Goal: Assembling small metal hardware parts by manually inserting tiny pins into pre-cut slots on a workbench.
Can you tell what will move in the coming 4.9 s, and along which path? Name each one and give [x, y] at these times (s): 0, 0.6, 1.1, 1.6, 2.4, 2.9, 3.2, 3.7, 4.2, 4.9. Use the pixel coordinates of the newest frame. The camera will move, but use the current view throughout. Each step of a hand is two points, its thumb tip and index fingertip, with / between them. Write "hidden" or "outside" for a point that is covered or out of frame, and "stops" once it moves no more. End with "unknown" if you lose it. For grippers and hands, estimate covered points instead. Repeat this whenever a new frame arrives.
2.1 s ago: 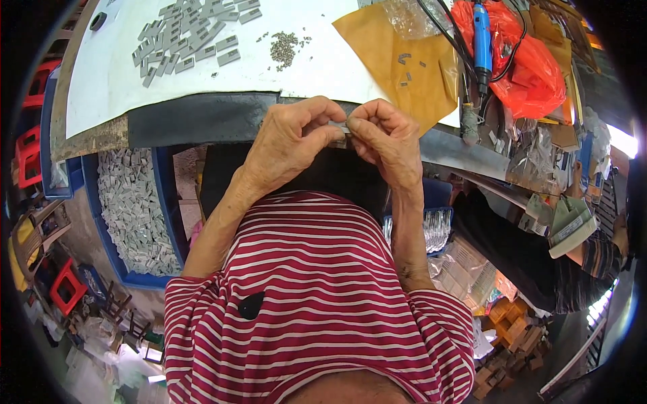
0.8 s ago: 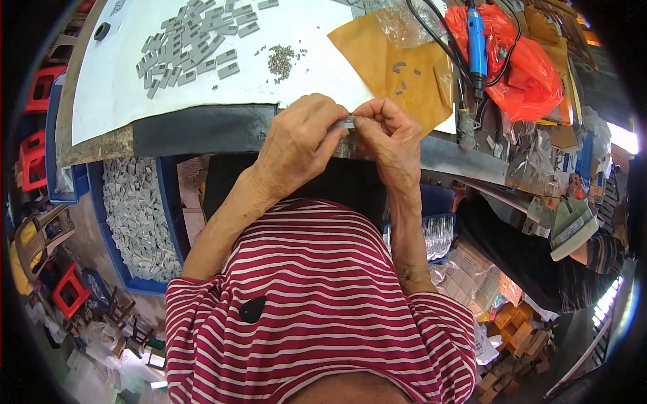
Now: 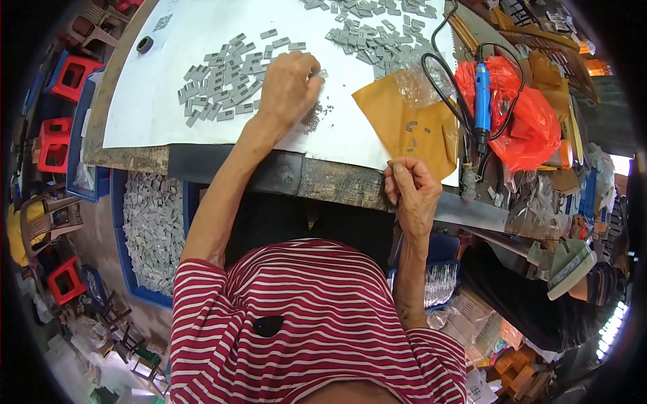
gray slotted rectangular plate: [319, 75] [308, 67] stops
gray slotted rectangular plate: hidden hidden hidden hidden [353, 136] [356, 164] [354, 168] [354, 173] [359, 179] [351, 180]
left hand: [320, 79]/[317, 74] [306, 70]/[303, 62] [355, 57]/[365, 51] [366, 62]/[369, 59] [353, 143]/[359, 130] [348, 168]/[356, 156] [345, 172]/[355, 161] [344, 175]/[355, 164] [353, 186]/[364, 173] [347, 182]/[357, 175]
right hand: [398, 164]/[393, 164] [401, 174]/[394, 175] [406, 179]/[400, 178] [406, 179]/[400, 179] [431, 144]/[426, 145] [434, 133]/[436, 129] [434, 130]/[436, 130] [440, 136]/[439, 134] [433, 140]/[433, 138] [429, 140]/[430, 140]

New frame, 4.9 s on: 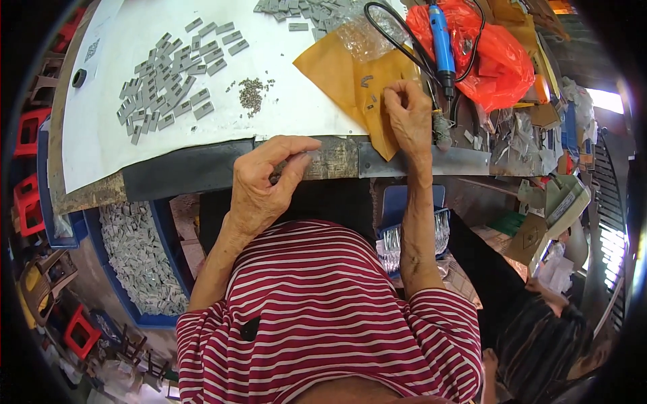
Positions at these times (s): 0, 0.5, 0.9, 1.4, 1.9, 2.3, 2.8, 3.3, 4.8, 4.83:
gray slotted rectangular plate: [306, 155] [310, 156] [311, 154] [310, 153] [304, 136] [301, 143] [305, 138] stops
tiny dark metal pin: hidden [395, 88] [385, 89] [380, 89] [368, 103] [333, 125] [314, 138] [316, 139] hidden hidden
left hand: [303, 158]/[312, 148] [306, 159]/[315, 148] [307, 158]/[315, 148] [305, 158]/[313, 146] [298, 139]/[305, 121] [294, 139]/[303, 125] [300, 146]/[309, 126] [296, 142]/[300, 132] [299, 148]/[305, 130] [299, 148]/[305, 130]
right hand: [388, 91]/[389, 92] [403, 93]/[399, 87] [385, 95]/[386, 88] [381, 94]/[379, 88] [373, 103]/[370, 99] [338, 123]/[338, 119] [318, 139]/[319, 135] [323, 140]/[322, 135] [324, 145]/[327, 140] [324, 145]/[326, 141]

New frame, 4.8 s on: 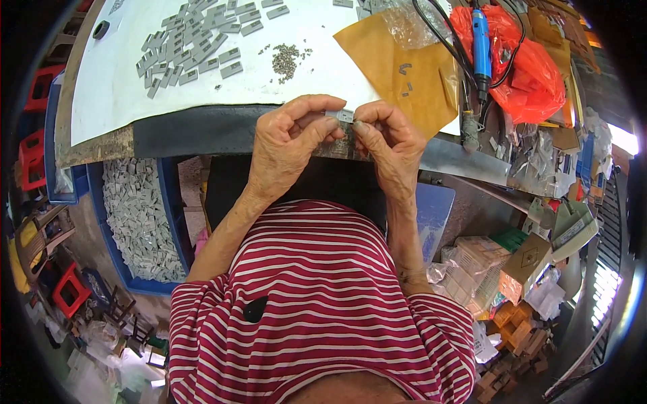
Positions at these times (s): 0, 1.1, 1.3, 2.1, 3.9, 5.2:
gray slotted rectangular plate: [341, 116] [343, 120] [341, 123] [339, 123] [287, 50] [306, 8]
left hand: [332, 122]/[340, 105] [335, 119]/[341, 121] [333, 121]/[341, 124] [329, 118]/[337, 117] [295, 59]/[292, 47] [306, 15]/[305, 6]
right hand: [357, 124]/[360, 120] [354, 118]/[355, 116] [352, 120]/[352, 118] [351, 117]/[349, 117] [378, 116]/[373, 113] [366, 125]/[366, 122]

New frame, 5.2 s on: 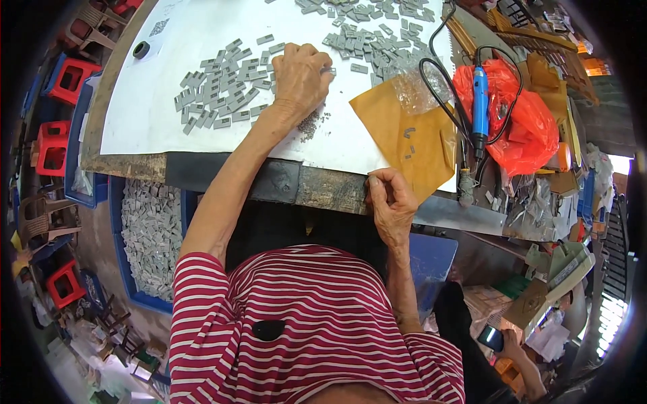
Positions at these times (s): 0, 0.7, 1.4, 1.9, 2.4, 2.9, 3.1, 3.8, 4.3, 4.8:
gray slotted rectangular plate: [359, 69] [359, 69] [360, 73] [341, 122] [350, 184] [350, 185] [352, 184] [348, 175] stops
tiny dark metal pin: hidden hidden hidden hidden hidden hidden [412, 155] [367, 159] [363, 166] [355, 177]
left hand: [327, 76]/[327, 67] [351, 69]/[356, 61] [349, 69]/[355, 64] [342, 128]/[343, 112] [348, 193]/[352, 177] [349, 195]/[354, 176] [351, 192]/[356, 173] [345, 179]/[350, 164] [339, 173]/[346, 161] [339, 176]/[346, 166]
right hand: [372, 183]/[372, 180] [369, 181]/[370, 180] [378, 184]/[378, 183] [420, 151]/[422, 150] [420, 148]/[422, 148] [425, 149]/[427, 151] [414, 152]/[413, 157] [373, 159]/[372, 159] [369, 169]/[367, 162] [359, 178]/[360, 172]

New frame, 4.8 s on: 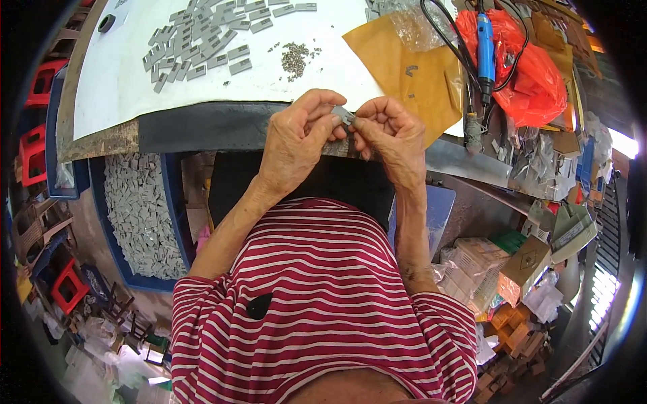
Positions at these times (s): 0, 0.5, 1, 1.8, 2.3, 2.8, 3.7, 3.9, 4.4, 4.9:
gray slotted rectangular plate: [344, 115] [344, 118] [347, 120] [339, 112] [317, 78] [293, 21] hidden hidden hidden hidden
left hand: [335, 118]/[342, 106] [338, 120]/[342, 109] [343, 125]/[344, 112] [335, 119]/[335, 104] [312, 84]/[310, 69] [293, 30]/[284, 24] [326, 18]/[335, 8] [356, 19]/[373, 13] [345, 18]/[355, 10] [329, 17]/[332, 7]
right hand: [358, 119]/[359, 113] [356, 119]/[355, 115] [359, 120]/[357, 119] [355, 109]/[354, 108] [347, 77]/[338, 75] [371, 102]/[363, 95] [437, 113]/[431, 106] [433, 115]/[426, 108] [436, 107]/[430, 101] [415, 99]/[417, 95]

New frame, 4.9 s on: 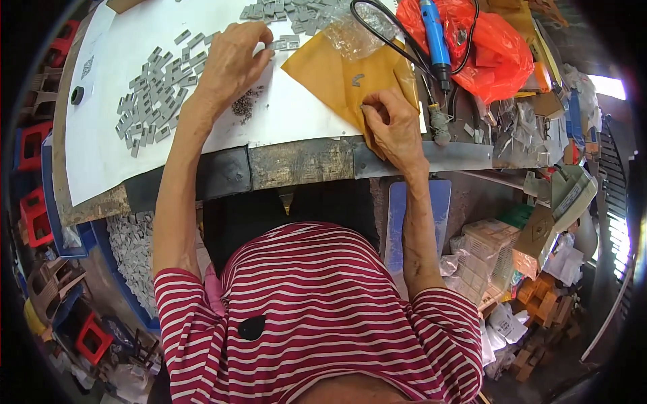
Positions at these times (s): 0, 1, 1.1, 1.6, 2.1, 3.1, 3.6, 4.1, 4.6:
gray slotted rectangular plate: [277, 45] [305, 126] [308, 127] [306, 123] [304, 126] [309, 136] [308, 142] [312, 139] [313, 133]
tiny dark metal pin: [365, 104] [370, 102] [369, 103] [365, 107] [322, 123] hidden hidden hidden hidden
left hand: [266, 51]/[266, 40] [299, 138]/[293, 123] [302, 140]/[296, 123] [302, 136]/[304, 120] [298, 134]/[299, 122] [305, 143]/[303, 128] [308, 147]/[307, 134] [310, 147]/[308, 131] [309, 144]/[307, 127]
right hand: [370, 106]/[371, 102] [376, 107]/[378, 107] [376, 107]/[377, 106] [371, 111]/[369, 102] [332, 121]/[329, 116] [324, 133]/[327, 131] [321, 133]/[322, 129] [324, 132]/[324, 128] [327, 125]/[321, 121]

